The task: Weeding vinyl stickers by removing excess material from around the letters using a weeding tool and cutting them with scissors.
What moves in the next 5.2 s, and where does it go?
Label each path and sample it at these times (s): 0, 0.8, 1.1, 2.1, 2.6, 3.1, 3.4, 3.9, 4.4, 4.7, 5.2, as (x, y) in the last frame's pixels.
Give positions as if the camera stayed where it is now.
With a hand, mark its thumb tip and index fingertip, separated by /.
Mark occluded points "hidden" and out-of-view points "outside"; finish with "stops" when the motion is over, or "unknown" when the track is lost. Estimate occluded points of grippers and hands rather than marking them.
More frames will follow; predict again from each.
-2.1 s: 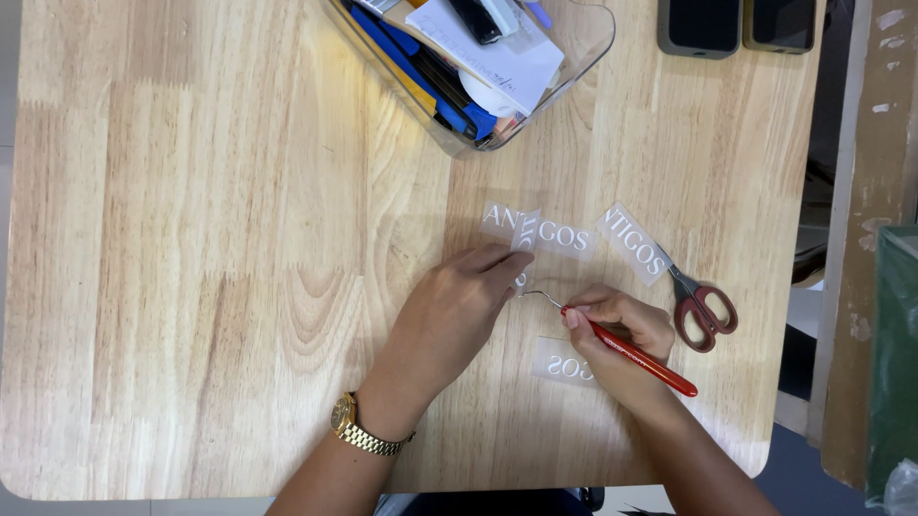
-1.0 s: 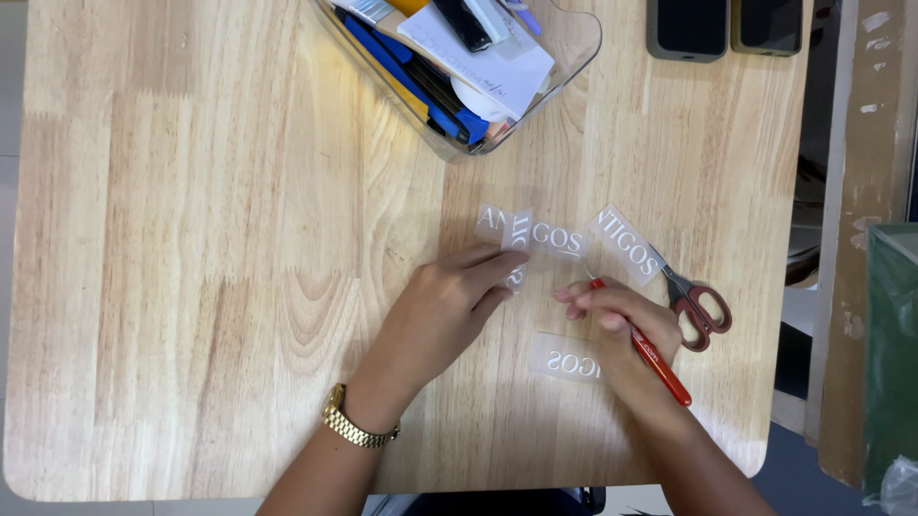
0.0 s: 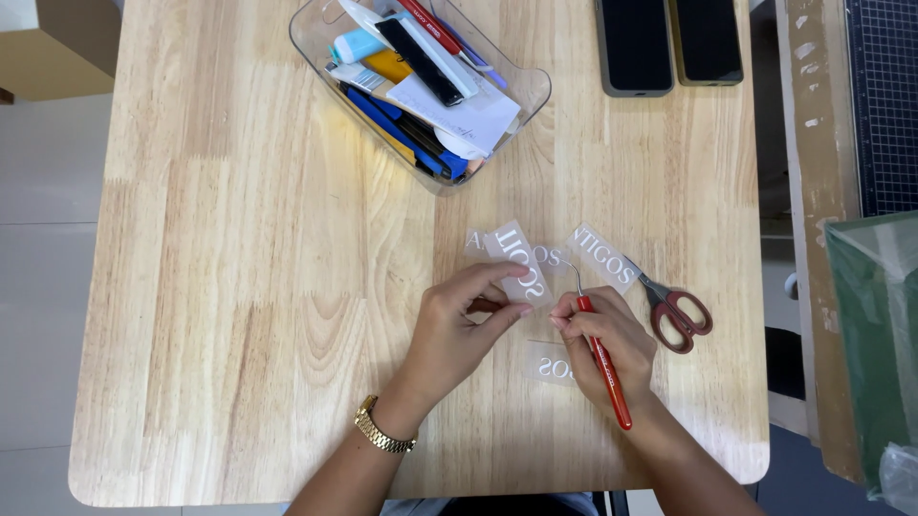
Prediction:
red weeding tool: (600, 353) (814, 308) (780, 297) (643, 282) (611, 306) (572, 336) (544, 357) (594, 363) (604, 360) (606, 360) (596, 363)
clear TIGOS vinyl sticker: (518, 264) (464, 236) (451, 247) (474, 271) (488, 284) (466, 278) stops
clear NTIGOS vinyl sticker: (602, 257) (602, 257) (602, 257) (610, 254) (581, 254) (552, 255) (506, 274) (515, 275) stops
left hand: (528, 310)/(531, 268) (453, 267)/(477, 242) (444, 251)/(458, 237) (477, 265)/(485, 255) (481, 272)/(481, 241) (518, 307)/(533, 267) (507, 274)/(534, 264) (512, 280)/(527, 298) (511, 285)/(523, 310) stops
right hand: (558, 313)/(563, 337) (804, 237)/(807, 273) (765, 242)/(772, 265) (615, 276)/(638, 269) unknown

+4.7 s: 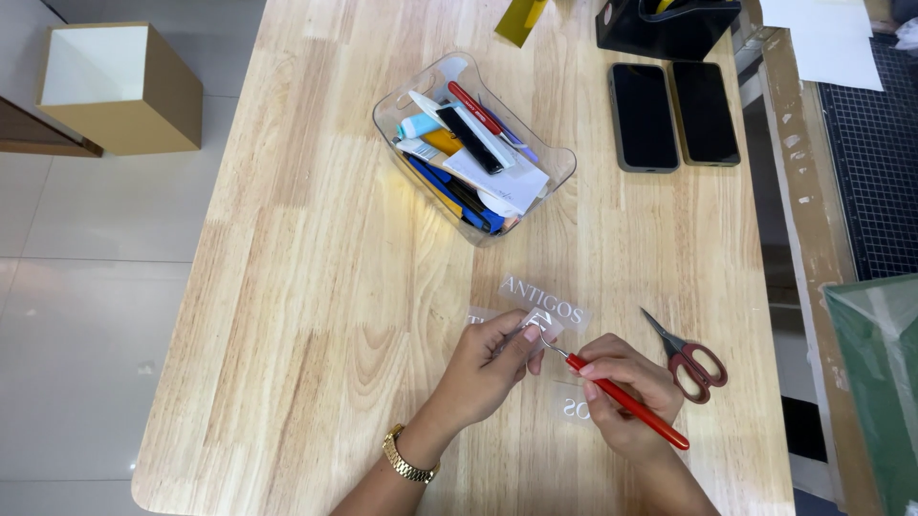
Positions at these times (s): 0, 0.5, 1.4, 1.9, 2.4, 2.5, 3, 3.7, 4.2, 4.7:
red weeding tool: (620, 396) (611, 399) (621, 397) (626, 404) (616, 375) (616, 372) (611, 372) (632, 373) (629, 376) (606, 380)
clear NTIGOS vinyl sticker: (539, 325) (539, 324) (545, 327) (529, 314) (561, 352) (561, 349) (564, 350) (574, 344) (574, 343) (568, 338)
left hand: (534, 327)/(553, 344) (533, 325)/(548, 346) (538, 329)/(550, 348) (523, 315)/(532, 342) (567, 357)/(587, 347) (564, 359)/(588, 337) (565, 363)/(586, 339) (542, 355)/(569, 350) (552, 358)/(566, 357) (546, 357)/(552, 360)
right hand: (587, 381)/(584, 374) (583, 370)/(578, 371) (590, 375)/(587, 373) (593, 381)/(589, 379) (573, 352)/(586, 351) (575, 349)/(587, 348) (581, 341)/(586, 346) (575, 357)/(591, 357) (580, 349)/(590, 356) (568, 347)/(575, 352)

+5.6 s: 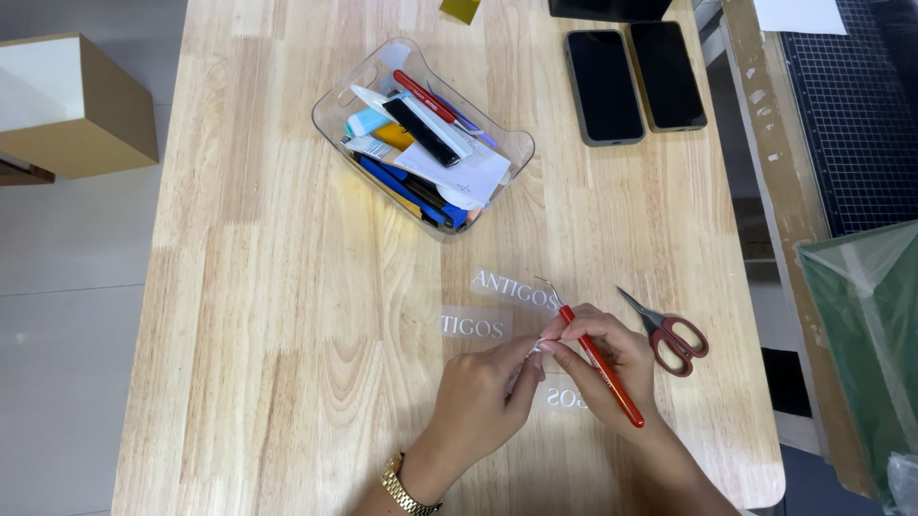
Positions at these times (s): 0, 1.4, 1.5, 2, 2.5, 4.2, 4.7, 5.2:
red weeding tool: (597, 358) (627, 359) (662, 348) (631, 369) outside outside (608, 486) (657, 454)
clear NTIGOS vinyl sticker: (536, 348) (530, 338) (496, 308) (475, 344) (466, 345) stops
left hand: (535, 360)/(551, 348) (525, 344)/(543, 341) (494, 334)/(517, 300) (477, 384)/(462, 336) outside unknown
right hand: (545, 348)/(560, 342) (582, 330)/(600, 332) (610, 313)/(632, 317) (593, 335)/(615, 335) outside outside (568, 490)/(562, 480) (621, 440)/(636, 433)

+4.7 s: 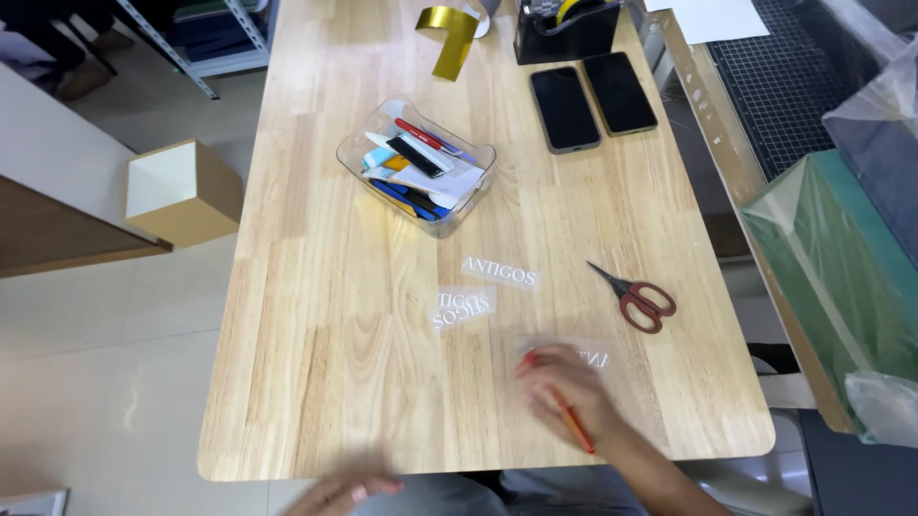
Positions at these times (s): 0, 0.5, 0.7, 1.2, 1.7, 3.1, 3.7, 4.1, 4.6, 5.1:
red weeding tool: (556, 398) (619, 389) (617, 393) (622, 366) (576, 274) (576, 277) (582, 284) (582, 282) (581, 279) (586, 274)
clear ANTIGOS vinyl sticker: (499, 271) (505, 265) (511, 257) (506, 259) hidden hidden (490, 234) stops
clear ANTIGOS vinyl sticker: (569, 354) (566, 356) (562, 356) (560, 328) (507, 256) (510, 265) (521, 255) (525, 250) (522, 245) (525, 240)
left hand: (370, 469)/(402, 472) (505, 270)/(484, 226) (507, 266)/(499, 254) (505, 266)/(500, 245) (509, 264)/(508, 258) (513, 261)/(512, 262) (523, 271)/(519, 259) (532, 274)/(526, 255) (525, 271)/(521, 252) (526, 273)/(526, 244)
right hand: (522, 402)/(518, 395) (586, 380)/(597, 371) (590, 379)/(593, 374) (595, 343)/(598, 345) (535, 270)/(552, 262) (532, 280)/(550, 266) (532, 279)/(557, 268) (536, 273)/(564, 267) (541, 269)/(560, 262) (544, 267)/(568, 256)

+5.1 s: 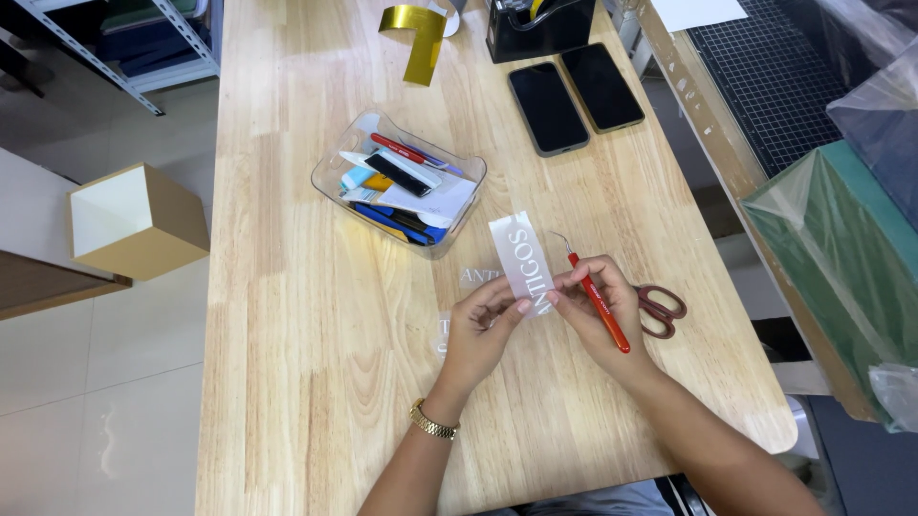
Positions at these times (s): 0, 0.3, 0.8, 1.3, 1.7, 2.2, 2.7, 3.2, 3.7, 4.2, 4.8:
red weeding tool: (595, 298) (591, 300) (589, 302) (626, 275) (616, 278) (628, 252) (647, 246) (604, 231) (640, 276) (657, 253) (591, 268)
clear ANTIGOS vinyl sticker: (524, 264) (519, 271) (514, 273) (541, 292) (553, 306) (560, 270) (570, 248) (537, 225) stops
red-handled scissors: (648, 305) (648, 305) (648, 305) (648, 305) (648, 305) (648, 305) (648, 305) (648, 305) (628, 286) (653, 256) (648, 243)
clear plastic tub of tools: (399, 183) (399, 183) (399, 183) (399, 183) (399, 183) (399, 183) (399, 183) (399, 183) (386, 155) (381, 137) (381, 137)
left hand: (530, 301)/(526, 270) (533, 303)/(515, 264) (534, 305)/(507, 263) (546, 321)/(526, 272) (546, 334)/(545, 274) (484, 283)/(483, 260) (503, 299)/(499, 277) (478, 287)/(467, 259) (460, 243)/(440, 207) (421, 236)/(413, 214) (458, 380)/(419, 332)
right hand: (549, 294)/(574, 280) (545, 299)/(570, 284) (543, 302)/(568, 287) (582, 270)/(603, 263) (572, 279)/(585, 274) (591, 249)/(604, 244) (610, 231)/(622, 235) (576, 222)/(591, 222) (608, 273)/(621, 273) (628, 254)/(644, 256) (590, 256)/(576, 256)

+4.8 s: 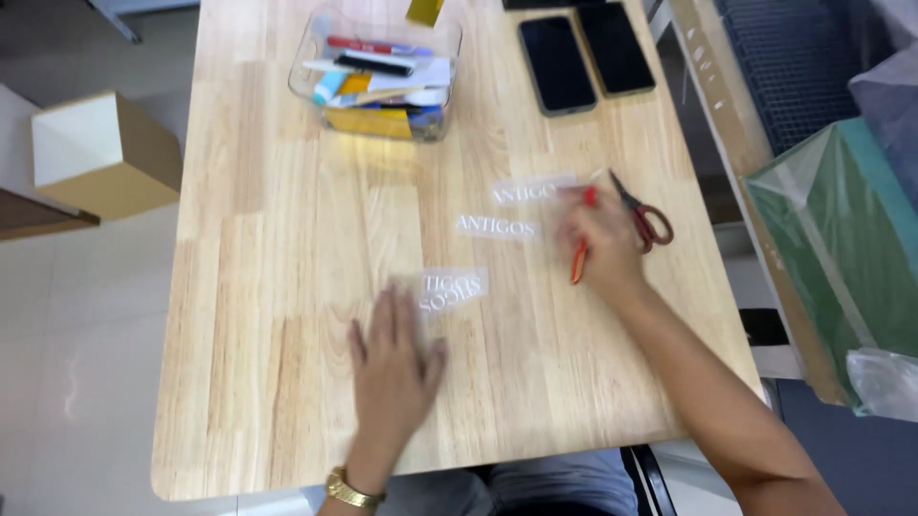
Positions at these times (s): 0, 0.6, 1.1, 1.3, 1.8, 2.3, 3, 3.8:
red weeding tool: (584, 232) (530, 203) (538, 202) (551, 211) (512, 266) (511, 267) (517, 247) (519, 246)
clear TIGOS vinyl sticker: (455, 282) (411, 219) (425, 183) (421, 181) (410, 180) stops
clear ANTIGOS vinyl sticker: (496, 226) (496, 226) (496, 226) (496, 226) (488, 219) (486, 220) stops
clear NTIGOS vinyl sticker: (450, 297) (411, 236) (425, 197) (420, 195) (385, 209) hidden hidden hidden
left hand: (436, 333)/(400, 281) (433, 248)/(392, 206) (428, 214)/(405, 169) (419, 211)/(404, 172) (467, 230)/(472, 212) (453, 220)/(452, 216) (448, 211)/(447, 210) (443, 214)/(445, 213)
right hand: (584, 220)/(569, 218) (504, 215)/(515, 167) (508, 213)/(519, 173) (515, 215)/(534, 208) (493, 262)/(488, 257) (490, 263)/(485, 261) (497, 244)/(484, 241) (498, 242)/(485, 239)

